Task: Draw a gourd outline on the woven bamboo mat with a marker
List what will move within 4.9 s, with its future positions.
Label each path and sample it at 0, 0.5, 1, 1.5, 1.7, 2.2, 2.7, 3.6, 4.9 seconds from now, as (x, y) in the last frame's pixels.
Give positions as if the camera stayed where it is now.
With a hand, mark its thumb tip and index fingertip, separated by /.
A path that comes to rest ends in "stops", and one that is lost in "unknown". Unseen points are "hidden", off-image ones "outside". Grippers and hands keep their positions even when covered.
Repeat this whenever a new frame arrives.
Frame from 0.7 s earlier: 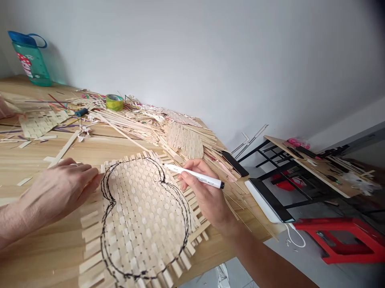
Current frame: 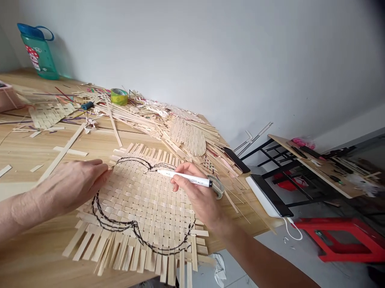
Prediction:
white marker pen: (185, 178) (179, 177) (165, 168) (140, 180) (141, 188) (156, 175) (157, 194) (148, 190) (140, 189)
woven bamboo mat with black gourd outline: (144, 204) (147, 202) (151, 200) (152, 198) (150, 199) (148, 196) (145, 191) (152, 194) (151, 194)
right hand: (173, 174)/(177, 177) (168, 175)/(172, 176) (154, 167)/(157, 168) (127, 181)/(135, 181) (126, 195)/(135, 187) (145, 174)/(151, 175) (142, 188)/(149, 186) (133, 201)/(135, 194) (125, 195)/(131, 190)

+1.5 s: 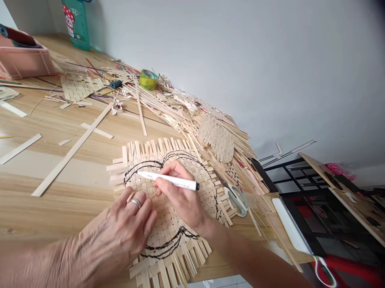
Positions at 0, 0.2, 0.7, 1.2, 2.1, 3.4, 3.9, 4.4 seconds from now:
white marker pen: (168, 179) (169, 190) (188, 178) (188, 201) (179, 195) (166, 189) stops
left hand: (147, 227)/(149, 220) (147, 228)/(155, 218) (155, 222)/(150, 216) (145, 208)/(162, 203) (139, 155)/(145, 160) (140, 163)/(147, 160) stops
right hand: (155, 178)/(161, 179) (152, 193)/(162, 187) (175, 173)/(181, 176) (168, 188)/(180, 190) (160, 203)/(164, 196) (149, 192)/(156, 187) stops

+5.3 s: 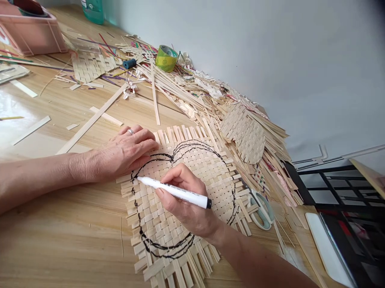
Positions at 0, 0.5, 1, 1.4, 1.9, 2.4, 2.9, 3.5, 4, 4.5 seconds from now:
white marker pen: (174, 190) (176, 189) (177, 185) (178, 185) (180, 184) (180, 185) (180, 184) (183, 181) (184, 181) (191, 179)
right hand: (155, 192)/(163, 189) (155, 192)/(165, 187) (158, 184)/(165, 182) (159, 182)/(167, 183) (162, 182)/(169, 182) (161, 182)/(168, 181) (160, 184)/(169, 181) (165, 177)/(173, 178) (165, 177)/(173, 178) (172, 173)/(179, 175)

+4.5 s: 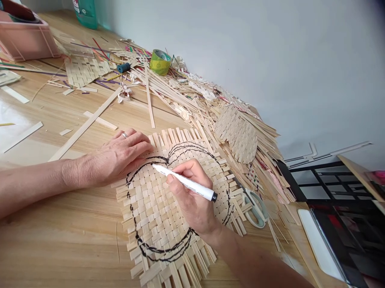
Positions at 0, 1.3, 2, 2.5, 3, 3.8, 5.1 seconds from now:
white marker pen: (185, 182) (213, 189) (197, 174) (184, 197) (175, 206) (174, 207) (180, 201)
woven bamboo mat with black gourd outline: (177, 195) (170, 199) (169, 195) (168, 201) stops
left hand: (146, 156)/(153, 153) (136, 155)/(138, 156) (140, 148)/(138, 150) (141, 153)/(135, 158) (143, 154)/(141, 158) stops
right hand: (166, 176)/(174, 178) (191, 179)/(193, 180) (182, 167)/(185, 169) (161, 195)/(171, 192) (154, 207)/(165, 199) (153, 208)/(163, 202) (161, 195)/(168, 195)

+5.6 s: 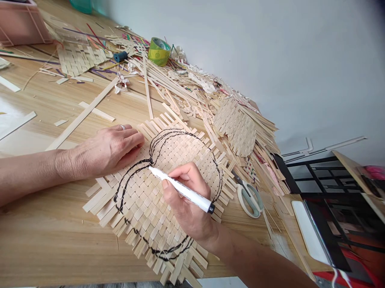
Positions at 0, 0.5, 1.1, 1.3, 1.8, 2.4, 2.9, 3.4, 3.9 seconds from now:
white marker pen: (182, 189) (187, 188) (185, 187) (184, 187) (185, 186) (190, 180) (186, 182) (187, 182) (186, 177)
right hand: (163, 182)/(171, 184) (167, 182)/(176, 182) (167, 182)/(174, 183) (164, 182)/(173, 183) (166, 181)/(174, 182) (172, 174)/(179, 178) (167, 177)/(175, 179) (168, 174)/(176, 178) (169, 170)/(175, 172)

